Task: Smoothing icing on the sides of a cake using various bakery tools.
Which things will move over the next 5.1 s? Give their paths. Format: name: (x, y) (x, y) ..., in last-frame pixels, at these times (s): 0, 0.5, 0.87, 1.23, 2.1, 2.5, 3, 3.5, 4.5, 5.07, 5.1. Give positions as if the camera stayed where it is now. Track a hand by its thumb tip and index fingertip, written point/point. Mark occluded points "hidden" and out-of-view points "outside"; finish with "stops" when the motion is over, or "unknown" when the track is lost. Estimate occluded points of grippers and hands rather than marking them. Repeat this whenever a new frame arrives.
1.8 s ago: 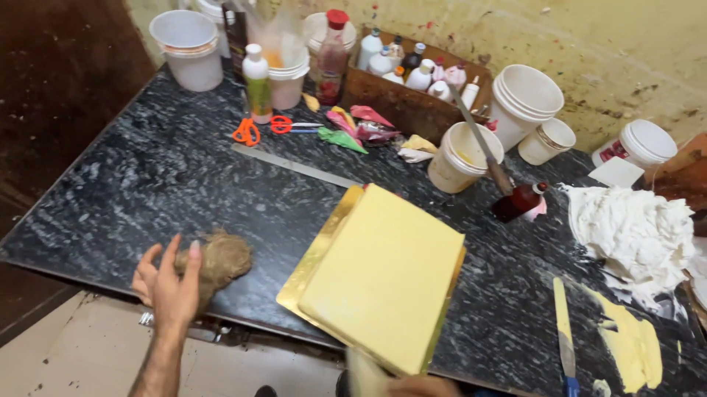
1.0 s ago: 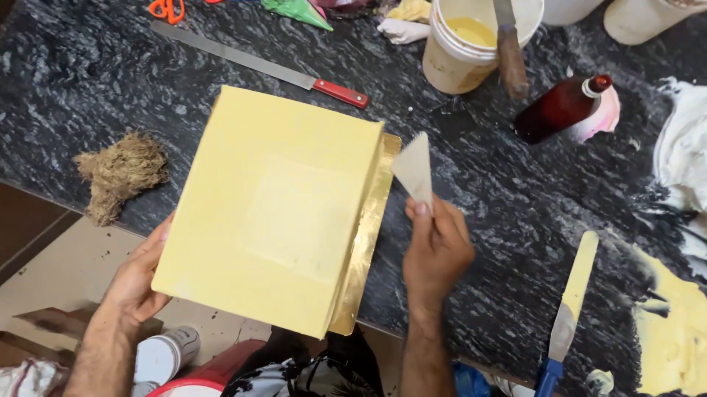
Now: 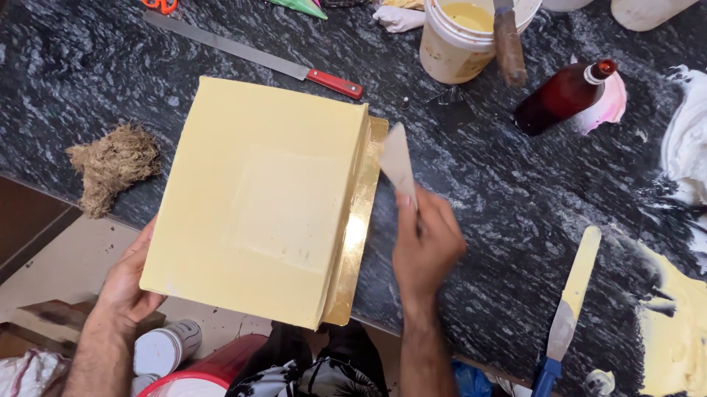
yellow iced cake on gold board: (263, 202) (262, 200) (271, 191) (267, 183) (264, 190) (262, 186) (250, 192) (262, 204) (264, 182) (259, 191) (259, 190)
white triangular serrated scraper: (398, 161) (364, 179) (346, 284) (354, 312) (387, 177) (346, 298) (490, 267) (400, 147) (321, 324) (408, 241) (408, 233)
left hand: (158, 237)/(173, 213) (163, 239)/(175, 214) (171, 238)/(184, 212) (176, 246)/(189, 224) (227, 321)/(240, 271) (231, 323)/(244, 264) (272, 353)/(290, 323) (183, 302)/(205, 260) (216, 322)/(231, 267) (227, 343)/(234, 294) (222, 338)/(228, 287)
right hand: (405, 198)/(409, 183) (369, 215)/(373, 195) (357, 320)/(361, 297) (369, 350)/(376, 327) (386, 216)/(394, 198) (353, 338)/(361, 315) (482, 292)/(484, 281) (414, 187)/(416, 171) (341, 357)/(347, 340) (416, 273)/(423, 257) (414, 265)/(421, 250)

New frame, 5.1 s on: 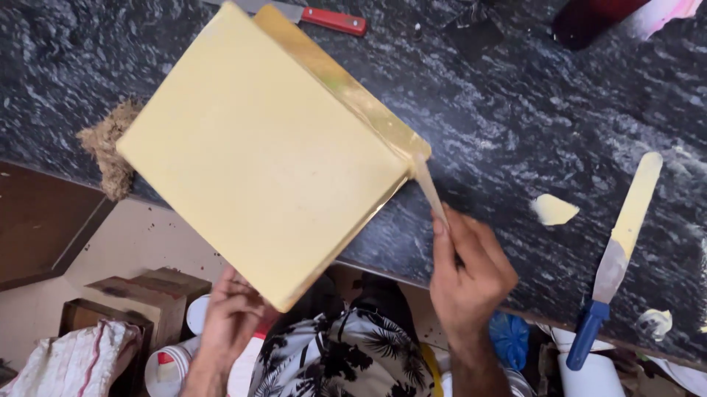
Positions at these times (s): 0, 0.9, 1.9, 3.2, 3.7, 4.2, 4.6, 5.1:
yellow iced cake on gold board: (265, 157) (249, 148) (263, 168) (261, 174) (272, 171) (252, 179) (251, 175) (233, 171)
white triangular serrated scraper: (428, 187) (363, 273) (371, 150) (389, 68) stops
black rectangular scraper card: (473, 34) (473, 34) (473, 34) hidden (493, 141) (427, 182) (350, 259) (471, 237)
left hand: (254, 308)/(253, 258) (259, 298)/(262, 240) (234, 302)/(250, 250) (181, 296)/(223, 249) (159, 277)/(231, 246) (115, 281)/(198, 233) (119, 280)/(200, 230) (120, 285)/(202, 230)
right hand: (438, 223)/(445, 204) (381, 306)/(388, 290) (384, 179)/(394, 158) (432, 40)/(509, 4) (494, 156)/(519, 128) (436, 181)/(444, 171) (364, 258)/(364, 241) (492, 244)/(489, 237)

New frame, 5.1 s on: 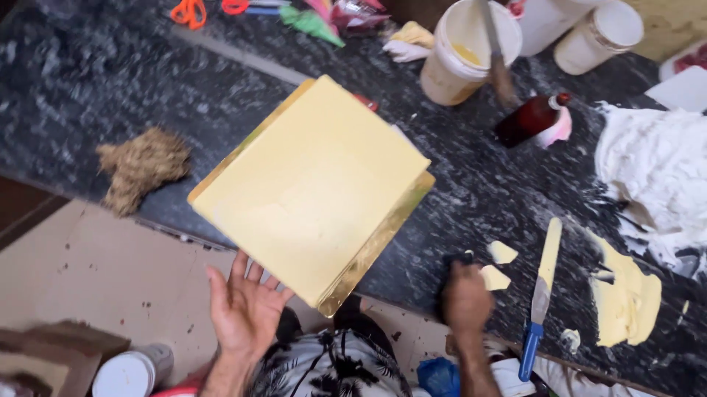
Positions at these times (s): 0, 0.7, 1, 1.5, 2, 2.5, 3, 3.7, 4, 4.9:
black rectangular scraper card: (455, 271) (416, 178) (386, 309) (427, 281) (452, 194) hidden hidden (428, 276) (416, 264) (452, 173)
left hand: (208, 268)/(261, 239) (277, 284)/(283, 246) (279, 289)/(284, 244) (188, 268)/(233, 241) (237, 268)/(261, 234) (242, 261)/(262, 234) (233, 258)/(254, 229) (191, 249)/(230, 225) (187, 273)/(230, 248) (224, 254)/(252, 227)
right hand: (468, 278)/(467, 272) (408, 191)/(415, 202) (378, 322)/(385, 324) (432, 296)/(433, 286) (457, 198)/(459, 188) (429, 181)/(421, 182) (408, 211)/(404, 221) (433, 294)/(432, 273) (426, 273)/(417, 260) (453, 178)/(462, 160)

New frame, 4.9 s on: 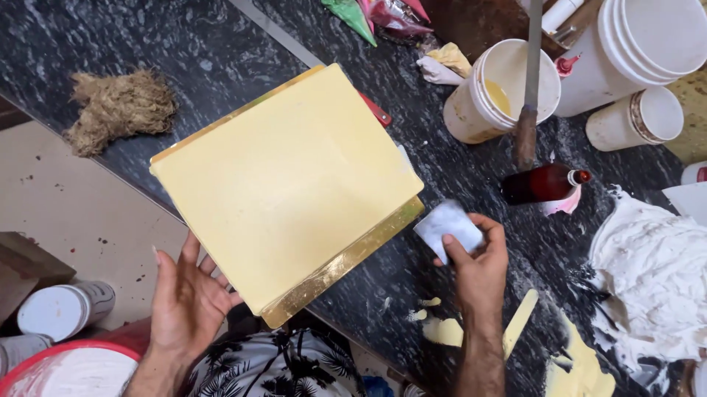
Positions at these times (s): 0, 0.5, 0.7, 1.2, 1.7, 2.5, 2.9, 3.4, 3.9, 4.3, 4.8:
black rectangular scraper card: (449, 230) (422, 230) (395, 251) (294, 338) (412, 280) (320, 328) (384, 329) (430, 257) (386, 266) (403, 334) (422, 253)
left hand: (159, 251)/(211, 220) (165, 249)/(211, 220) (160, 249)/(205, 219) (154, 247)/(202, 214) (220, 302)/(228, 237) (237, 308)/(238, 246) (186, 275)/(204, 227) (205, 297)/(230, 244) (215, 298)/(232, 243) (215, 293)/(239, 241) (217, 284)/(215, 225)
right hand: (448, 234)/(464, 217) (425, 229)/(427, 227) (398, 249)/(402, 243) (299, 341)/(304, 325) (402, 294)/(404, 296) (315, 347)/(322, 348) (389, 349)/(397, 337) (417, 269)/(414, 270) (378, 280)/(380, 285) (395, 335)/(401, 333) (424, 263)/(424, 257)

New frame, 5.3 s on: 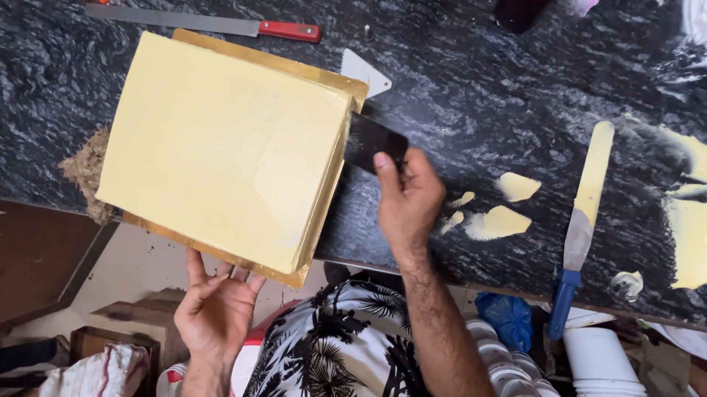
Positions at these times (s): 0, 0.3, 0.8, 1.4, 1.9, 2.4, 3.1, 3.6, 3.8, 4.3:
black rectangular scraper card: (376, 144) (386, 153) (366, 184) (353, 223) (431, 209) (413, 170) (354, 88) (343, 124) (342, 137) (338, 177)
left hand: (219, 276)/(197, 229) (226, 278)/(199, 226) (228, 282)/(200, 231) (230, 285)/(202, 232) (211, 289)/(187, 230) (135, 283)/(201, 233) (133, 276)/(199, 228) (141, 272)/(198, 228) (140, 273)/(196, 228) (142, 278)/(202, 228)
right hand: (382, 158)/(384, 154) (394, 166)/(392, 160) (373, 198)/(384, 215) (360, 238)/(374, 250) (422, 231)/(431, 244) (419, 169)/(427, 162) (371, 95)/(374, 86) (357, 131)/(360, 129) (361, 144)/(365, 138) (354, 186)/(358, 182)

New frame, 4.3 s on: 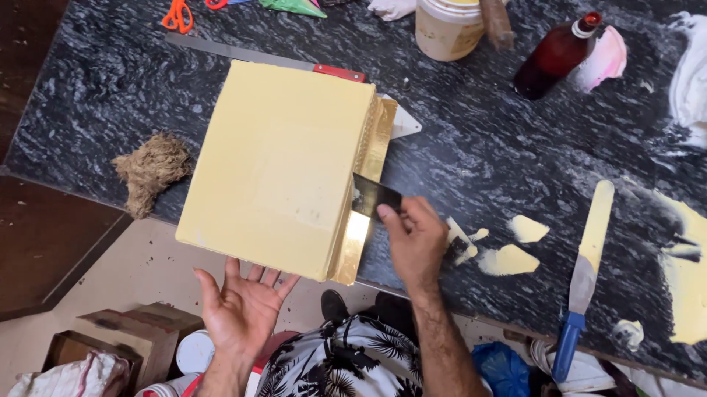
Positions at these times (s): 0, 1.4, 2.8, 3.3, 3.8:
black rectangular scraper card: (376, 197) (360, 277) (412, 158) (407, 183) (405, 211)
left hand: (193, 269)/(245, 233) (190, 278)/(242, 240) (199, 269)/(243, 235) (201, 275)/(241, 237) (204, 279)/(246, 237)
right hand: (389, 207)/(393, 204) (375, 289)/(383, 287) (424, 165)/(427, 156) (416, 193)/(418, 185) (412, 225)/(415, 219)

